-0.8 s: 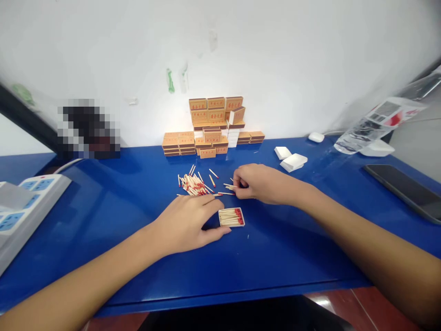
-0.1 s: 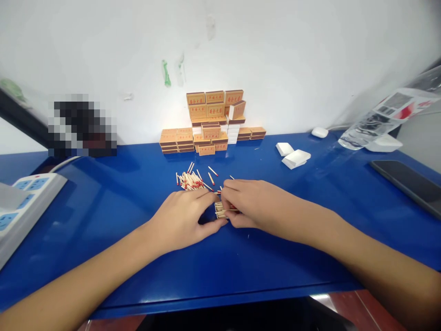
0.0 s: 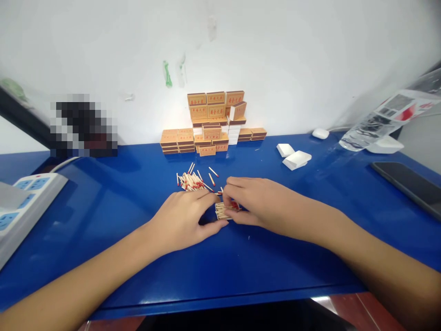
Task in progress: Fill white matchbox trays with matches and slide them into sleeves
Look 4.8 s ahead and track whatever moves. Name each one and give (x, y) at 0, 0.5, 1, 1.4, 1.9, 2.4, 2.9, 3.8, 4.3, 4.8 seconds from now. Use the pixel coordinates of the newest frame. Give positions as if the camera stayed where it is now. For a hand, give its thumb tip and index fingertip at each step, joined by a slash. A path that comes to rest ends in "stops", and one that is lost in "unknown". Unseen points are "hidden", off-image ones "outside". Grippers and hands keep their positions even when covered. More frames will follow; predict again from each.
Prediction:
a few red-tipped matches: hidden hidden hidden hidden (211, 187) (228, 208) (228, 209) hidden hidden hidden
left hand: (223, 220)/(216, 208) (219, 213)/(220, 211) (223, 212)/(223, 207) (223, 213)/(221, 214) (210, 190)/(208, 191) (229, 223)/(221, 204) (225, 218)/(219, 206) (225, 217)/(222, 204) stops
right hand: (227, 214)/(232, 211) (242, 212)/(244, 210) (241, 205)/(239, 206) (243, 189)/(238, 192) (243, 188)/(240, 191) (241, 210)/(246, 212) (236, 210)/(244, 213) (234, 212)/(241, 214) (234, 209)/(241, 211) (236, 197)/(239, 198)

